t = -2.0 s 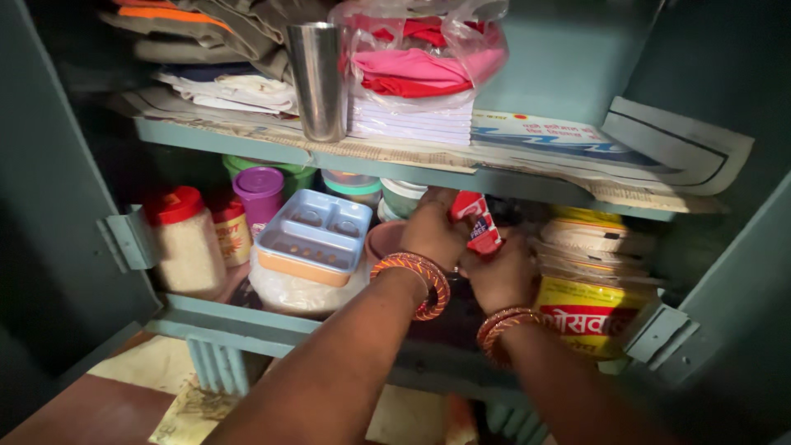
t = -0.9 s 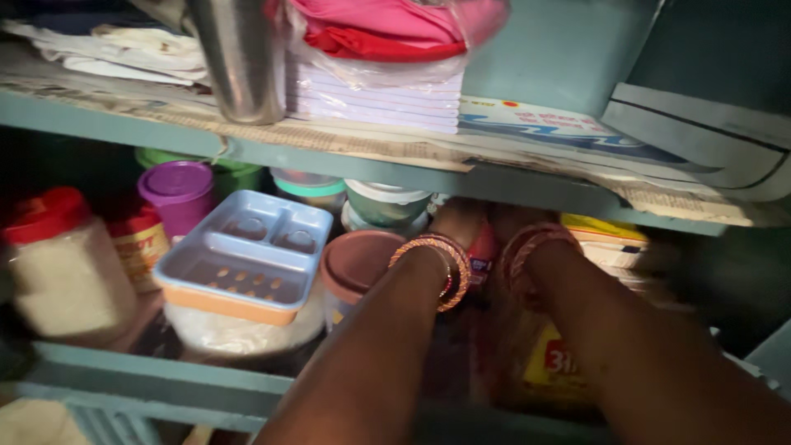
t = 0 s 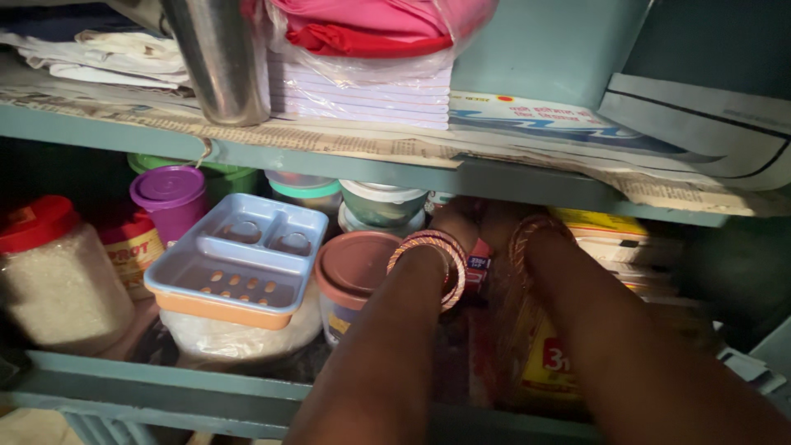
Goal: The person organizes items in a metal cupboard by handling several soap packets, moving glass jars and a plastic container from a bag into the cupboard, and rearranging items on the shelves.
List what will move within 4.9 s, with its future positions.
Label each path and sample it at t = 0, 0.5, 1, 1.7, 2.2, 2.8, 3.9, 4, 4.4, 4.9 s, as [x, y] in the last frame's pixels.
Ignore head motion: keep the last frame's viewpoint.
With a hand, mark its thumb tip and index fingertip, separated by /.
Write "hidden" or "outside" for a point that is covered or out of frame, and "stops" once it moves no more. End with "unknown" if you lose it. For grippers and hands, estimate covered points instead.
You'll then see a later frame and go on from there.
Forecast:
left hand: [473, 221]/[473, 213] [473, 211]/[475, 202] [460, 231]/[457, 222] outside unknown
right hand: [481, 211]/[488, 202] [486, 212]/[486, 201] [462, 235]/[458, 216] outside unknown

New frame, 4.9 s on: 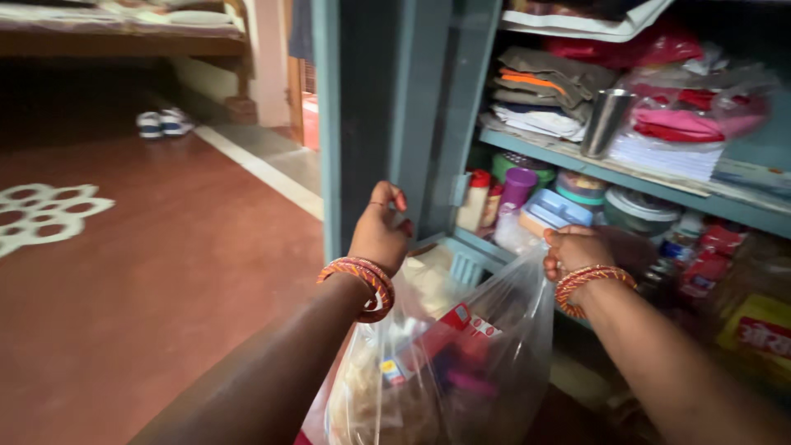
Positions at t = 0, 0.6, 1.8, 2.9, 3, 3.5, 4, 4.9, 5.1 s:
clear plastic bag of groceries: [439, 371] [458, 347] [463, 348] [470, 345] [470, 345] [481, 337] [472, 332] [469, 341] [463, 341]
left hand: [400, 224]/[404, 203] [397, 250]/[410, 239] [421, 347]/[408, 329] [485, 351]/[490, 345] [477, 355]/[485, 355] [459, 343]/[455, 337] [492, 327]/[506, 325] [512, 392]/[508, 349] [498, 346]/[495, 335]
right hand: [545, 232]/[551, 238] [565, 276]/[577, 257] [500, 291]/[483, 275] [538, 326]/[515, 310] [535, 333]/[517, 321] [531, 354]/[541, 302] [539, 361]/[557, 319] [539, 374]/[566, 319] [531, 362]/[565, 321]

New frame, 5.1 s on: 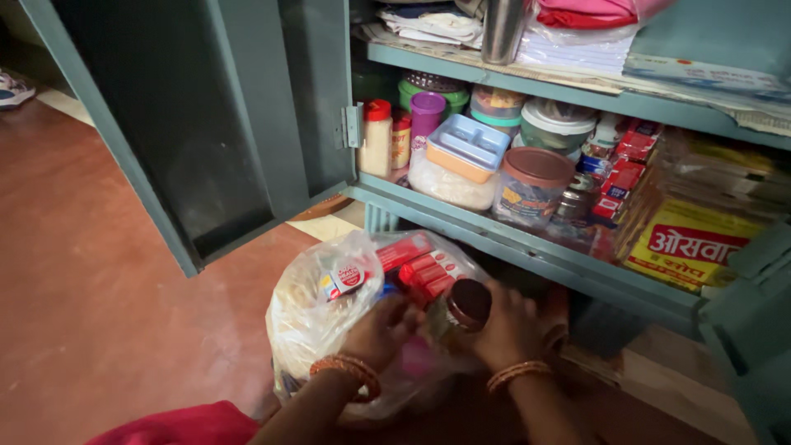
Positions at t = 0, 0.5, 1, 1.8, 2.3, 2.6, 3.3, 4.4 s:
glass jar with copper lid and green contents: [457, 313] [430, 298] [416, 285] [413, 287] [413, 287] [413, 287] [424, 285] [402, 308]
clear jar with pink lid: [409, 371] [409, 371] [413, 359] [403, 354] [412, 353] [448, 313] [477, 306] [466, 295]
left hand: [414, 319]/[412, 305] [438, 325]/[419, 258] [409, 318]/[393, 273] [385, 322]/[376, 275] [388, 329]/[374, 285] [382, 325]/[375, 288] [425, 307]/[425, 267] [413, 322]/[400, 292]
right hand: [449, 335]/[485, 281] [428, 332]/[459, 268] [408, 349]/[416, 334] [401, 353]/[401, 343] [393, 370]/[407, 332] [467, 302]/[478, 272] [514, 281]/[496, 273] [515, 281]/[502, 273]

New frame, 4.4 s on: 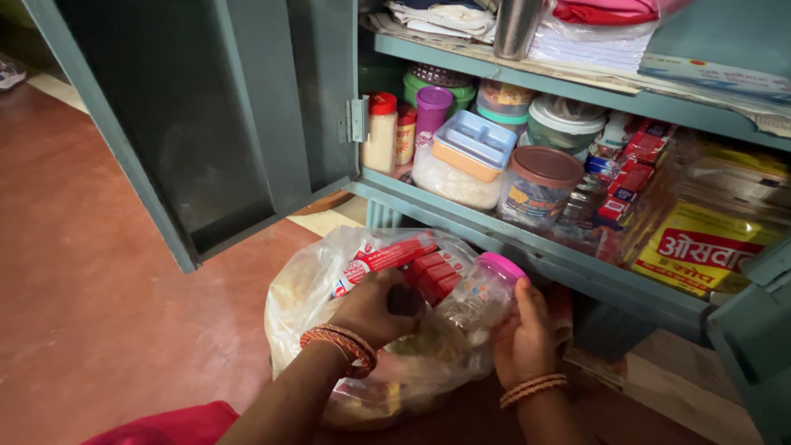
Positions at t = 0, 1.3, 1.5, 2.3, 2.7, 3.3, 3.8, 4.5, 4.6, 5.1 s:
glass jar with copper lid and green contents: [405, 309] [415, 278] [439, 295] [471, 308] [474, 298] [483, 292] [491, 302] [458, 309] [457, 306] [466, 312]
clear jar with pink lid: [480, 300] [402, 354] stops
left hand: [418, 325]/[404, 292] [380, 246]/[389, 246] [406, 262]/[414, 264] [449, 283]/[428, 258] [437, 262]/[426, 252] [408, 247]/[437, 283] [472, 300]/[453, 259] [445, 285]/[431, 273] [431, 270]/[430, 279] [456, 300]/[437, 278]
right hand: [525, 284]/[511, 275] [447, 307]/[453, 286] [468, 301]/[475, 264] [485, 297]/[478, 273] [509, 290]/[493, 270] [525, 278]/[483, 267] [528, 283]/[484, 276] [483, 300]/[457, 283] [465, 309]/[469, 269] [496, 291]/[460, 285]

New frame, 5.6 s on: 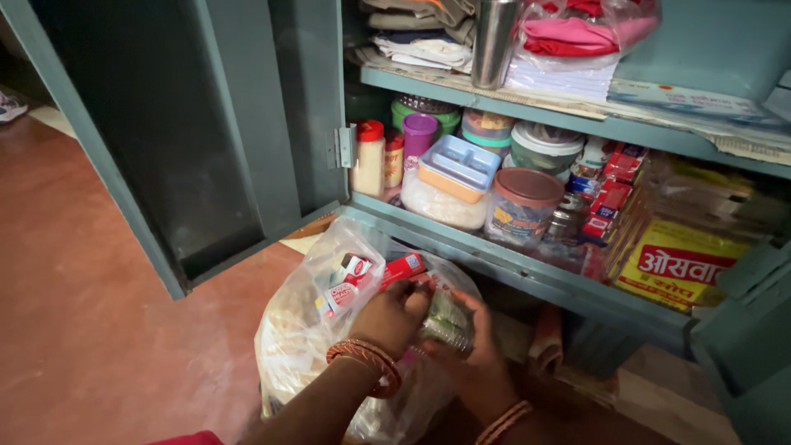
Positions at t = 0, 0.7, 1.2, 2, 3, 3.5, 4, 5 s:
glass jar with copper lid and green contents: [442, 319] [409, 304] [414, 307] [423, 312] stops
blue and peach plastic soap tray: [459, 168] [459, 168] [459, 168] [464, 167] [530, 219] [505, 225] [385, 268] [307, 297]
left hand: [424, 290]/[418, 290] [390, 287]/[393, 275] [446, 260]/[446, 221] [456, 198]/[458, 189] [508, 223]/[510, 228] [476, 252]/[443, 235] [361, 300]/[334, 278] [252, 317]/[256, 298]
right hand: [426, 345]/[452, 295] [413, 347]/[433, 296] [430, 307]/[440, 280] [501, 256]/[511, 226] [542, 265]/[557, 248] [526, 268]/[549, 244] [419, 336]/[440, 283] [348, 341]/[370, 298]

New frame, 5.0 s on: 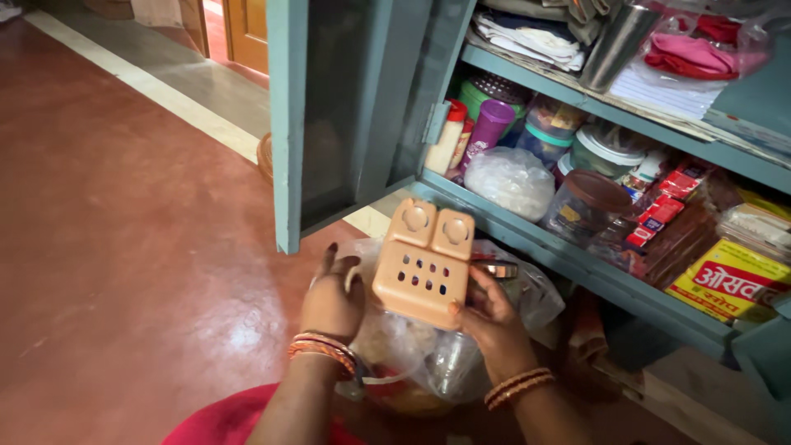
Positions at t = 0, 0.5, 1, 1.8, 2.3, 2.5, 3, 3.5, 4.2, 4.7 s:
blue and peach plastic soap tray: [425, 263] [441, 251] [458, 240] [558, 265] [623, 310] [638, 312] [632, 335] [603, 371] [591, 366] [599, 352]
left hand: [355, 277]/[356, 258] [430, 320]/[425, 264] [417, 302]/[413, 250] [508, 324]/[486, 264] [631, 337]/[601, 278] [622, 334]/[571, 282] [602, 354]/[583, 329] [613, 382]/[595, 355] [612, 374]/[592, 347] [593, 372]/[573, 342]
right hand: [454, 309]/[466, 271] [468, 298]/[474, 266] [473, 297]/[491, 266] [589, 332]/[613, 282] [638, 365]/[635, 324] [639, 368]/[628, 343] [617, 367]/[618, 338] [600, 366]/[602, 365] [581, 354]/[574, 355] [590, 357]/[590, 354]

